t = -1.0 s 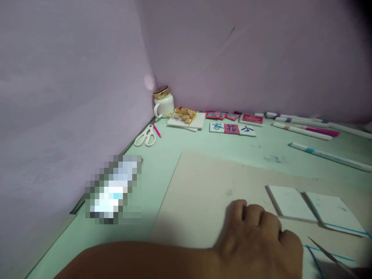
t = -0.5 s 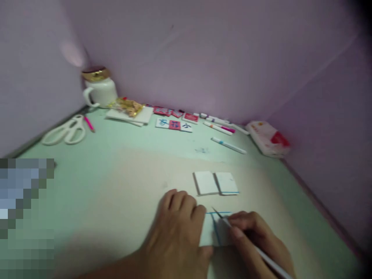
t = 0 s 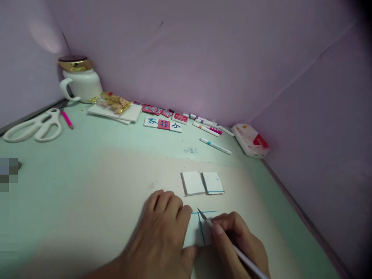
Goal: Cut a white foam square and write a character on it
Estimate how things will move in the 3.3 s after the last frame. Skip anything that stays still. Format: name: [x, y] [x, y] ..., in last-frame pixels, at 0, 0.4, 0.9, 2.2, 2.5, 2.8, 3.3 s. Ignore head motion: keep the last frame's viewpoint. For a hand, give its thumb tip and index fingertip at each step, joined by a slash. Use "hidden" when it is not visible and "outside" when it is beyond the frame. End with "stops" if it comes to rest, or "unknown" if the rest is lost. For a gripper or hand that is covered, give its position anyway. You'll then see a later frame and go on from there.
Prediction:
silver craft knife: [235, 248] [238, 249] [236, 249] [234, 254] [234, 257] [233, 258] [234, 262]
right hand: [213, 223]/[214, 237] [216, 221]/[217, 237] [214, 221]/[215, 239] [211, 224]/[214, 244] [212, 225]/[216, 246] [212, 227]/[216, 248] [213, 229]/[217, 250]

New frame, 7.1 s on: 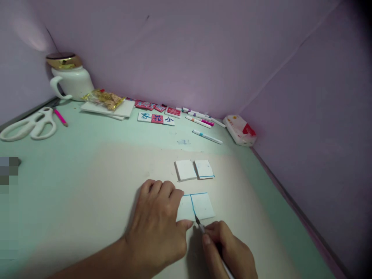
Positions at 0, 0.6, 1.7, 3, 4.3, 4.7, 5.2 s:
silver craft knife: [220, 257] [220, 267] [225, 274] [236, 260] [244, 260] [253, 258] [255, 246]
white foam strip with blue lines: [194, 207] [194, 207] [194, 207] [199, 215] [204, 224] [205, 224] [195, 213]
left hand: [184, 216]/[185, 204] [182, 212]/[184, 201] [186, 212]/[187, 199] [186, 215]/[192, 209] [185, 230]/[211, 237] [185, 226]/[209, 234] [185, 220]/[189, 200]
right hand: [205, 229]/[207, 247] [209, 237]/[213, 259] [211, 244]/[223, 265] [221, 239]/[224, 248] [226, 242]/[231, 269] [232, 239]/[232, 259] [223, 213]/[220, 209]

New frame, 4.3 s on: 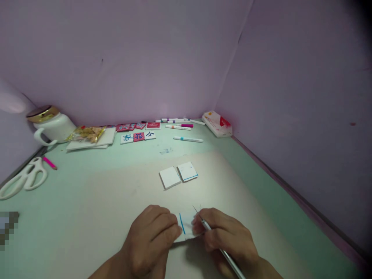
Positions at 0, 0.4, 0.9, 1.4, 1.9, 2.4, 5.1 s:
silver craft knife: [221, 248] [222, 244] [228, 232] [221, 234] [204, 234] [221, 222] [199, 214]
white foam strip with blue lines: [183, 226] [182, 225] [179, 217] [180, 219] [178, 219] [177, 216] [178, 216]
left hand: [166, 236]/[186, 235] [167, 232]/[185, 233] [174, 226]/[175, 207] [171, 229]/[179, 210] [167, 228]/[172, 211] [168, 228]/[171, 209] [165, 234]/[171, 219]
right hand: [206, 236]/[209, 259] [203, 232]/[206, 250] [202, 210]/[196, 207] [198, 215]/[195, 220] [193, 228]/[193, 230] [194, 205]/[200, 222] [182, 205]/[182, 216]

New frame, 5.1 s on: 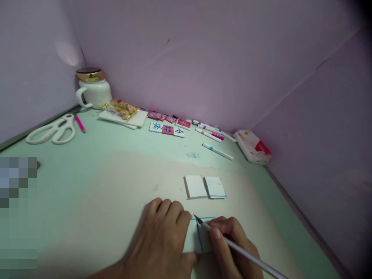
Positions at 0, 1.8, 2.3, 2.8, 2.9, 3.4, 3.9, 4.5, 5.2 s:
silver craft knife: [238, 249] hidden [245, 275] [240, 247] [242, 246] [232, 253] [233, 255] [240, 255] [239, 259]
left hand: [181, 250]/[190, 234] [197, 225]/[190, 222] [189, 226]/[189, 222] [185, 241]/[191, 225] [186, 242]/[192, 229] [187, 244]/[191, 231] [187, 248]/[191, 235] stops

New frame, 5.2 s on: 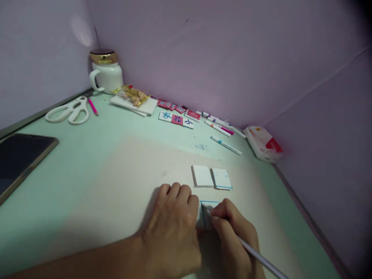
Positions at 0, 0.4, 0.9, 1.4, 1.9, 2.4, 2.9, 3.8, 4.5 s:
silver craft knife: [243, 243] [242, 244] [243, 244] [243, 246] [242, 248] [242, 249] [241, 250] [239, 247] [238, 247]
right hand: [216, 216]/[219, 228] [217, 217]/[220, 232] [217, 218]/[219, 232] [218, 220]/[221, 235] [217, 219]/[221, 236] [218, 220]/[221, 235] [218, 222]/[221, 237] [227, 242]/[223, 228] [227, 233]/[219, 227]

